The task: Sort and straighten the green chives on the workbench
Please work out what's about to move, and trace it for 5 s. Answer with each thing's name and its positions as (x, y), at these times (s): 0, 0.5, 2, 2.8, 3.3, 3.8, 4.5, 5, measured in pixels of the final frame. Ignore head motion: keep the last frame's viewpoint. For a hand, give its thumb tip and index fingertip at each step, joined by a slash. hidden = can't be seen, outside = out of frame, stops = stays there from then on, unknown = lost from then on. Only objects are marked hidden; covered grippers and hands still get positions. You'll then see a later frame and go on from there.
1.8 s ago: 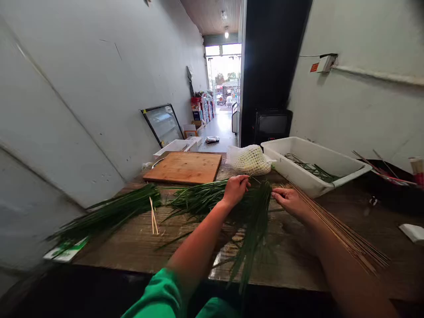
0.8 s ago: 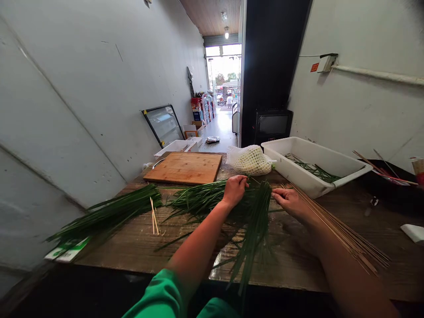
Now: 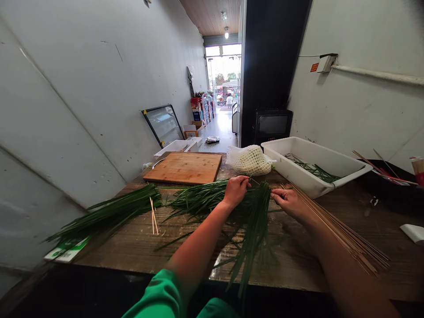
left hand: (249, 180)/(252, 182) (257, 188)/(262, 187) (253, 182)/(254, 182) (250, 180)/(253, 180) (249, 179)/(252, 177) (249, 180)/(253, 178) (244, 191)/(243, 190) (241, 188)/(242, 189)

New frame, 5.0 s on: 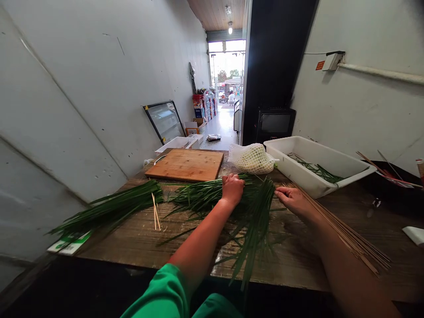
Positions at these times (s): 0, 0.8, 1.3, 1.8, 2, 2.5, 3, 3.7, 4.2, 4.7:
left hand: (243, 186)/(243, 187) (245, 179)/(247, 178) (251, 178)/(253, 180) (250, 180)/(254, 177) (250, 179)/(253, 175) (251, 178)/(254, 176) (251, 178)/(255, 176) (250, 193)/(252, 191) (251, 183)/(253, 183) (251, 181)/(255, 178)

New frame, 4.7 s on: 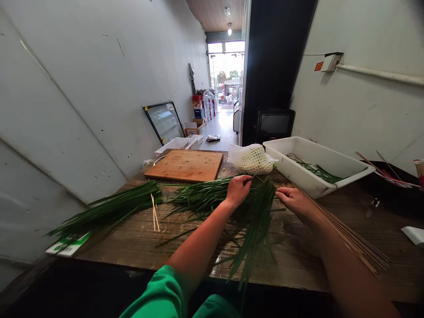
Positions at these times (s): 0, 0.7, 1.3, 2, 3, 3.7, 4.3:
bunch of green chives on a skewer: (259, 219) (258, 219) (259, 219) (259, 211) hidden (269, 213) (268, 212)
left hand: (250, 181)/(254, 178) (251, 180)/(254, 178) (250, 180)/(254, 177) (265, 185)/(268, 184) (258, 207)/(249, 208) (255, 187)/(258, 186) (257, 176)/(257, 176)
right hand: (274, 192)/(274, 200) (274, 192)/(274, 201) (273, 192)/(275, 201) (283, 186)/(280, 189) unknown

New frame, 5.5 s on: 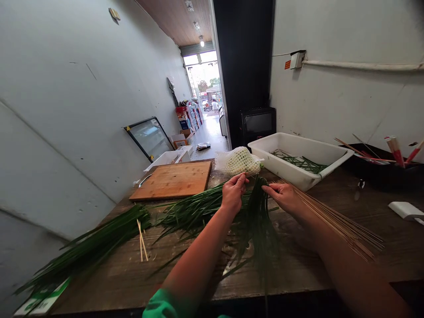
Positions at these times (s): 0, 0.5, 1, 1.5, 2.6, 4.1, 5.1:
left hand: (248, 175)/(247, 175) (248, 175)/(248, 174) (253, 182)/(255, 178) (242, 197)/(243, 197) (249, 176)/(250, 174) (246, 176)/(247, 173) (246, 189)/(249, 185)

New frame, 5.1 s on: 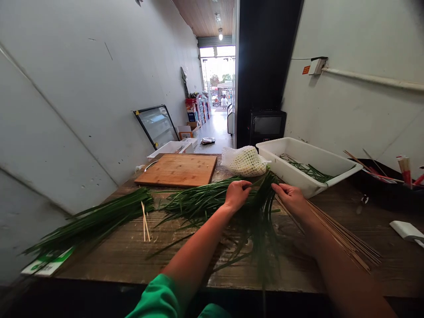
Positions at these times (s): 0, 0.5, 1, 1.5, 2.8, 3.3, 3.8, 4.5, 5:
bunch of green chives on a skewer: (262, 216) (259, 213) (257, 214) (257, 215) (256, 214) (259, 215) (277, 217) (266, 226) (264, 228)
left hand: (251, 188)/(254, 185) (249, 175)/(248, 171) (256, 174)/(254, 172) (257, 173)/(253, 173) (255, 173)/(253, 173) (247, 178)/(253, 174) (246, 199)/(247, 198) (247, 196)/(245, 196) (245, 191)/(247, 192)
right hand: (272, 184)/(279, 197) (273, 185)/(282, 196) (270, 188)/(281, 200) (269, 188)/(279, 201) (268, 188)/(279, 201) (272, 185)/(279, 197) (290, 183)/(297, 194) (275, 190)/(288, 200) (273, 191)/(288, 199)

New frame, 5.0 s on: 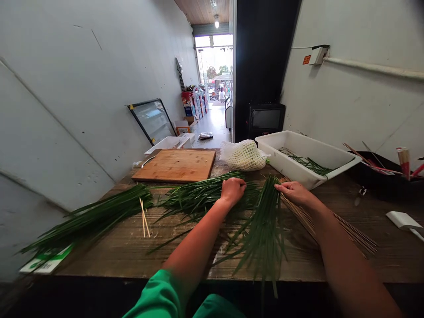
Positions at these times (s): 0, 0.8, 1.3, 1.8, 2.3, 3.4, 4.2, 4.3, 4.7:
left hand: (245, 185)/(247, 186) (248, 175)/(251, 175) (252, 173)/(253, 172) (251, 171)/(252, 171) (252, 173)/(254, 171) (249, 183)/(251, 184) (252, 174)/(255, 171) stops
right hand: (273, 185)/(288, 193) (272, 183)/(286, 192) (268, 184)/(281, 194) stops

